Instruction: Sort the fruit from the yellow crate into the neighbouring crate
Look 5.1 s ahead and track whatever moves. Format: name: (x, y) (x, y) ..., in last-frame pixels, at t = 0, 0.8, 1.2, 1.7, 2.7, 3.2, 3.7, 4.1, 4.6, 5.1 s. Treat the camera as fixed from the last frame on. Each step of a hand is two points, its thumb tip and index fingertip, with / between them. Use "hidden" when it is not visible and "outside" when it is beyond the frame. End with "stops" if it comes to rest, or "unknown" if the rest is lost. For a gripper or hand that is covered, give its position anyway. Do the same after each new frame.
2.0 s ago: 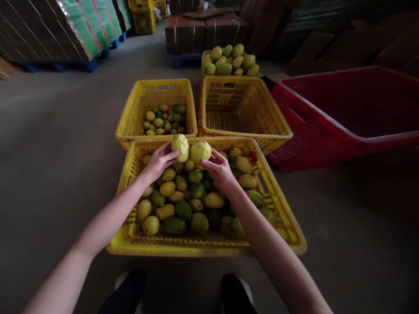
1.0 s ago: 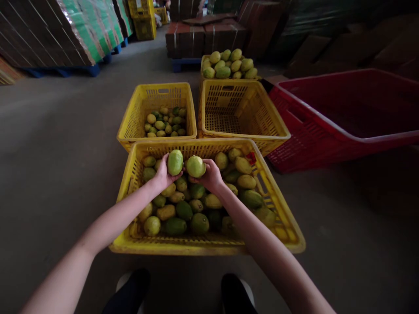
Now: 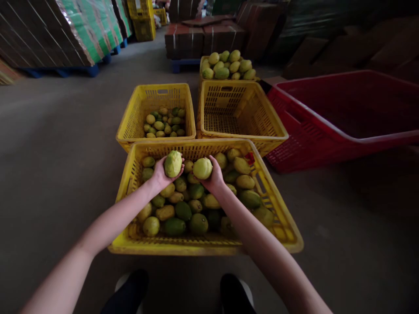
bumpy yellow-green lemon: (173, 164) (174, 161) (174, 167) (168, 162) (200, 181) (227, 123) stops
round pale green lemon: (202, 168) (203, 165) (199, 173) (188, 186) hidden hidden hidden hidden hidden hidden
small yellow lemon: hidden hidden hidden hidden hidden hidden (180, 186) (181, 183) (175, 179) (173, 171)
large yellow-green lemon: (221, 160) (221, 160) (221, 160) (221, 160) (221, 160) (221, 160) (221, 160) (221, 160) (220, 164) (199, 170)
left hand: (170, 157)/(180, 153) (169, 154)/(180, 151) (170, 157)/(177, 150) (162, 156)/(170, 151) (204, 169)/(207, 172) unknown
right hand: (208, 154)/(201, 160) (208, 154)/(197, 155) (203, 161)/(198, 158) (189, 176)/(187, 176) (202, 187)/(201, 187) (213, 169)/(211, 169) (228, 164)/(234, 156) (203, 160)/(203, 156) (213, 164)/(215, 154) (196, 167)/(199, 166)

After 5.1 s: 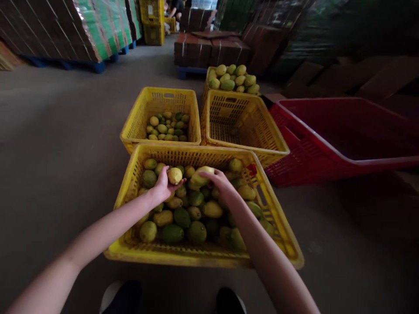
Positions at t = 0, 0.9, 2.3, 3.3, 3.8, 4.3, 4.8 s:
small yellow lemon: (175, 175) (179, 166) (173, 173) (175, 178) (175, 173) (178, 174) (178, 172)
large yellow-green lemon: (202, 177) (191, 184) (203, 181) (211, 178) (204, 178) stops
left hand: (168, 167)/(176, 167) (177, 157)/(177, 161) (176, 160)/(179, 164) (178, 168)/(179, 169) (172, 166)/(178, 167) (181, 166)/(181, 167) (181, 163)/(187, 164)
right hand: (199, 173)/(202, 173) (184, 180)/(188, 172) (205, 168)/(200, 169) (215, 167)/(210, 170) (208, 168)/(204, 170) (204, 168)/(202, 172) (203, 166)/(200, 169)

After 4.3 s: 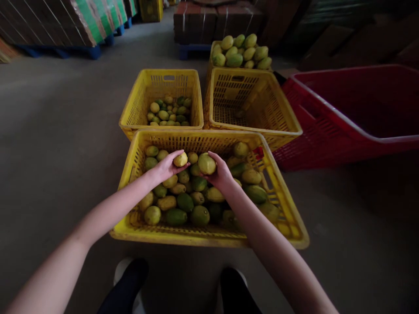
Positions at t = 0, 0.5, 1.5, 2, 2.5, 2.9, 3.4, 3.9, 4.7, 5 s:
small yellow lemon: (180, 160) (180, 158) (180, 161) (178, 161) (183, 131) (176, 155) (165, 156) (175, 162) (176, 163) (177, 167)
large yellow-green lemon: (207, 164) (206, 164) (209, 163) (208, 163) (213, 155) (220, 145) (207, 157) (212, 158) (203, 172) (203, 173)
left hand: (183, 151)/(183, 152) (183, 148)/(189, 149) (176, 152)/(184, 153) (176, 149)/(186, 154) (179, 122)/(190, 121) (172, 146)/(179, 142) (160, 146)/(166, 142) (170, 152)/(178, 150) (171, 150)/(178, 149) (171, 153)/(178, 152)

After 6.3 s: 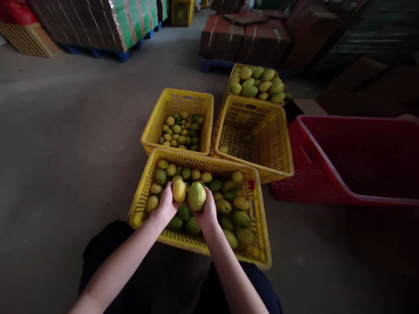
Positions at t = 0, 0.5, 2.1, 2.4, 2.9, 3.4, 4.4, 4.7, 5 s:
small yellow lemon: (179, 191) (179, 193) (199, 199) (201, 198) (203, 197) (200, 194) stops
large yellow-green lemon: (196, 197) hidden (182, 194) (180, 192) (177, 188) (179, 189) (184, 189) stops

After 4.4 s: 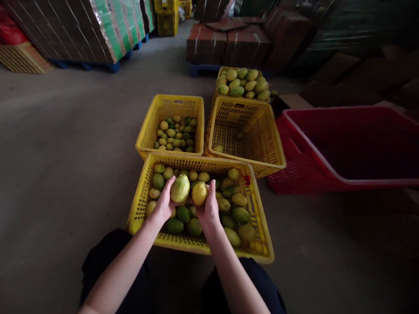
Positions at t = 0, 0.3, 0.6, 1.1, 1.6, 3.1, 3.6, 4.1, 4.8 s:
small yellow lemon: (200, 194) (201, 192) (199, 192) (198, 188) (194, 182) (174, 145) hidden hidden hidden
large yellow-green lemon: (180, 189) (178, 188) (178, 189) (179, 185) (180, 179) (173, 185) (199, 173) (236, 140) (236, 140)
deep yellow lemon: hidden hidden hidden hidden hidden hidden (192, 218) (185, 209) (198, 193)
left hand: (174, 177)/(178, 175) (173, 176)/(177, 174) (173, 177)/(180, 176) (173, 179)/(183, 181) (182, 188)/(178, 170) (166, 175)/(168, 179) (217, 160)/(218, 163) (193, 186)/(188, 185) (194, 179)/(195, 178)
right hand: (211, 177)/(204, 186) (209, 176)/(202, 184) (206, 179)/(203, 182) (201, 179)/(198, 183) (188, 188)/(197, 176) (191, 178)/(194, 174) (229, 184)/(229, 197) (271, 193)/(269, 215) (232, 179)/(229, 180)

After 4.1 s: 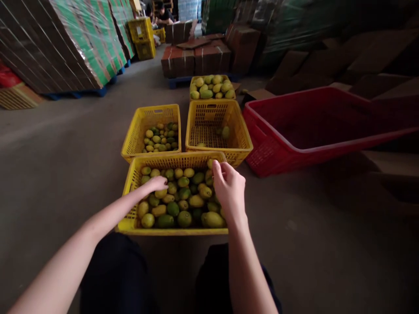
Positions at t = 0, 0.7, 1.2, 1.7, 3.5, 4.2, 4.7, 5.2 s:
deep yellow lemon: (160, 192) (167, 175) (202, 167) (209, 166) (157, 166) (155, 163) (166, 161) (166, 161)
large pale yellow lemon: (196, 201) (196, 201) (196, 201) hidden (159, 175) (157, 167) (166, 169) (164, 168)
left hand: (173, 178)/(168, 178) (171, 171)/(173, 170) (188, 189)/(189, 187) unknown
right hand: (214, 161)/(216, 178) (190, 159)/(192, 163) (212, 158)/(207, 161) (217, 159)/(211, 162) (176, 162)/(170, 167) (169, 164)/(170, 162) (181, 158)/(180, 164) (180, 158)/(181, 162)

